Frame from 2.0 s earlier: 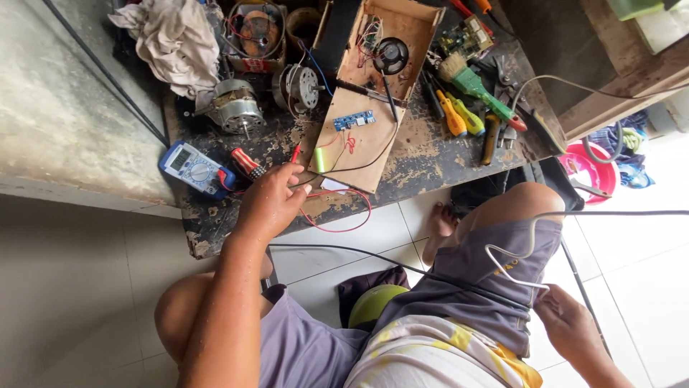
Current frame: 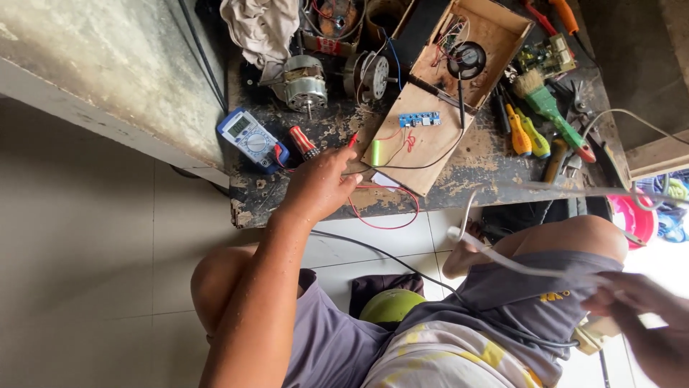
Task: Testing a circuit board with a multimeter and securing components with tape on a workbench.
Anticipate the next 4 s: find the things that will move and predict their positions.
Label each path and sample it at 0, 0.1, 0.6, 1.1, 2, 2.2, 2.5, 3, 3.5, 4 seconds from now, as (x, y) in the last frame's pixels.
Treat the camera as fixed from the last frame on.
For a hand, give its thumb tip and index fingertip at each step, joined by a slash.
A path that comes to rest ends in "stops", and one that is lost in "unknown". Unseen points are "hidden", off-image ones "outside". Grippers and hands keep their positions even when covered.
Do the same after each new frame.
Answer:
crumpled beige rag: (262, 30) (262, 30) (262, 30) (262, 30) (250, 2) (263, 12) (270, 52) (278, 65) (286, 68) (289, 69)
left hand: (356, 178)/(354, 160) (356, 179)/(354, 163) (362, 181)/(357, 159) (347, 146)/(342, 130) (284, 66)/(265, 47) (277, 75)/(236, 37) (297, 98)/(282, 85) (297, 95)/(284, 99) (304, 97)/(290, 95) (308, 100)/(295, 94)
right hand: (602, 295)/(594, 276) (543, 316)/(535, 294) (602, 274)/(595, 261) (599, 183)/(587, 176) (283, 11)/outside (288, 59)/(282, 48) (306, 84)/(295, 71) (291, 54)/(285, 46) (281, 9)/outside outside

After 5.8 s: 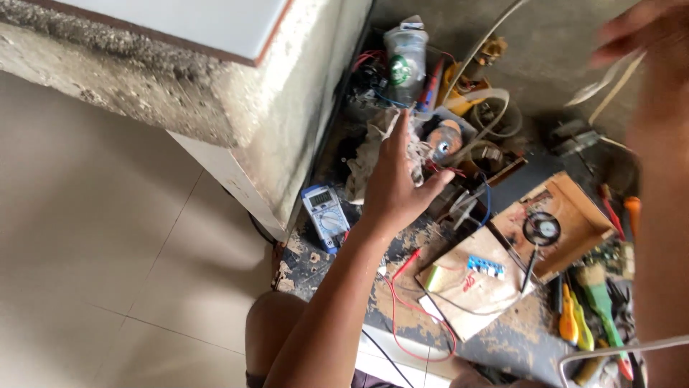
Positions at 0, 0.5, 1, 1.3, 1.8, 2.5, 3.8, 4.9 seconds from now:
grey-white USB cable: (479, 48) (572, 155) (617, 260) (525, 289) (451, 336) outside (435, 324) (424, 313)
left hand: (446, 175)/(405, 114) (471, 221)/(465, 184) (497, 358)/(503, 345) outside/(504, 317) outside outside outside outside
right hand: (672, 11)/(645, 15) outside outside (655, 360)/(668, 368) outside/(544, 384) outside outside outside

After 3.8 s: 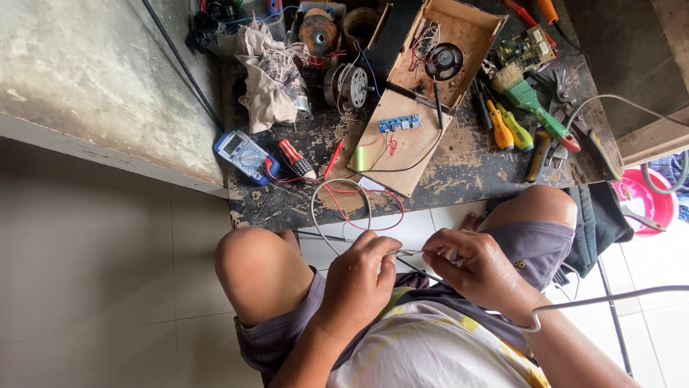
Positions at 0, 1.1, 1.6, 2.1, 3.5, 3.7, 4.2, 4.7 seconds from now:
grey-white USB cable: (336, 183) (339, 183) (338, 182) (340, 180) (337, 180) (337, 179) (339, 180) (318, 173)
left hand: (387, 259)/(396, 251) (390, 263)/(391, 265) (396, 269)/(395, 271) (393, 257)/(391, 265) (390, 265)/(392, 262) (389, 267)/(391, 263) (390, 276)/(397, 271) (381, 203)/(376, 204)
right hand: (426, 257)/(428, 259) (407, 267)/(400, 263) (402, 267)/(401, 267) (398, 266)/(399, 262) (406, 268)/(405, 273) (403, 265)/(403, 273) (404, 280)/(406, 279) (387, 223)/(377, 202)

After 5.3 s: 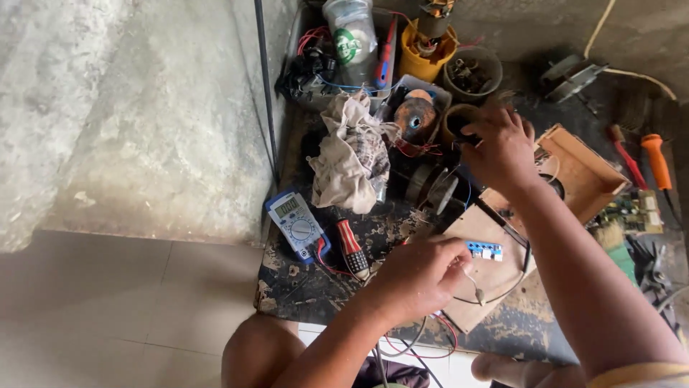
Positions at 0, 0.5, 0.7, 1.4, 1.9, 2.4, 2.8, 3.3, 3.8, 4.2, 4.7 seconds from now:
grey-white USB cable: (415, 339) (415, 335) (417, 336) (431, 335) (455, 331) (453, 334) (444, 332) (449, 329) (449, 325) (448, 327) (454, 327)
roll of brown packing tape: (461, 124) (459, 124) (458, 124) (519, 182) (508, 236) (503, 234) (481, 233) (484, 232) (494, 240) stops
left hand: (463, 262)/(463, 268) (474, 253)/(456, 246) (472, 247)/(453, 241) (457, 227)/(457, 224) (498, 279)/(479, 233) (486, 267)/(465, 259) (455, 250)/(450, 246) (447, 247)/(461, 216) (455, 249)/(460, 244) (454, 255)/(451, 256) (473, 260)/(477, 254)
right hand: (463, 150)/(464, 137) (463, 131)/(460, 133) (449, 129)/(450, 131) (548, 191)/(538, 196) (523, 235)/(509, 231) (484, 261)/(481, 252) (466, 263)/(465, 245) (463, 261)/(465, 245) (468, 265)/(472, 255) (470, 275)/(471, 262) (469, 273)/(465, 255)

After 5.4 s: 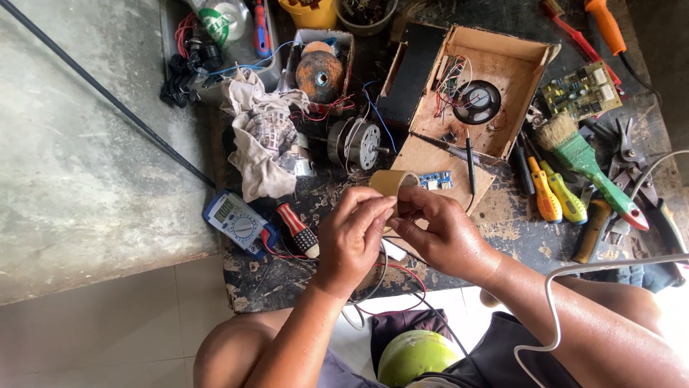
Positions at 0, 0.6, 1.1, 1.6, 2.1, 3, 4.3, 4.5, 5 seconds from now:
roll of brown packing tape: (394, 188) (396, 188) (390, 190) (395, 192) (395, 193) (395, 192) (389, 199) (390, 202) (393, 216)
left hand: (385, 207)/(393, 208) (391, 210)/(398, 207) (390, 215)/(390, 198) (378, 207)/(378, 208) (377, 208)/(374, 209) (377, 210)/(376, 216) (368, 212)/(363, 195) (367, 213)/(363, 197) (370, 217)/(365, 201)

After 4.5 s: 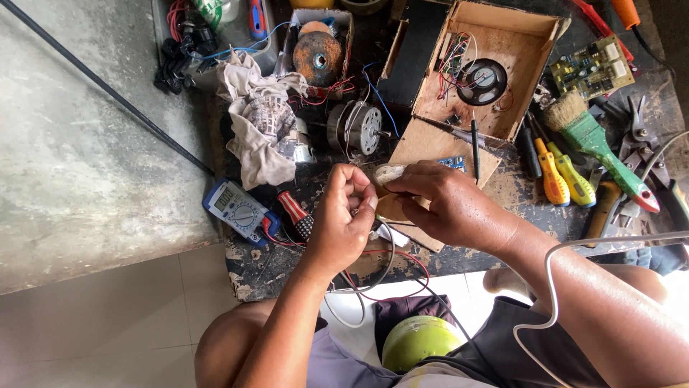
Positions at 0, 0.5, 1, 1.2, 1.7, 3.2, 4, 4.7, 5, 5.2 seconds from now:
grey-white USB cable: (386, 269) (388, 268) (387, 267) (388, 266) (390, 267) (386, 270) (389, 275) (399, 277) stops
roll of brown packing tape: (391, 188) (394, 202) (389, 202) (394, 202) (400, 203) (402, 203) (404, 199) (392, 195) stops
black multimeter probe: (475, 148) (475, 148) (475, 148) (475, 148) (475, 148) (476, 148) (454, 214) (418, 214) (414, 216) (412, 216)
left hand: (368, 200)/(364, 183) (371, 203)/(365, 187) (362, 199)/(359, 178) (368, 202)/(367, 177) (375, 205)/(357, 169) (389, 210)/(376, 193) stops
right hand: (401, 199)/(386, 192) (395, 199)/(384, 194) (403, 209)/(388, 191) (401, 208)/(386, 193) (404, 205)/(396, 190) (477, 137)/(460, 137) (435, 193)/(432, 178) (396, 206)/(393, 204) stops

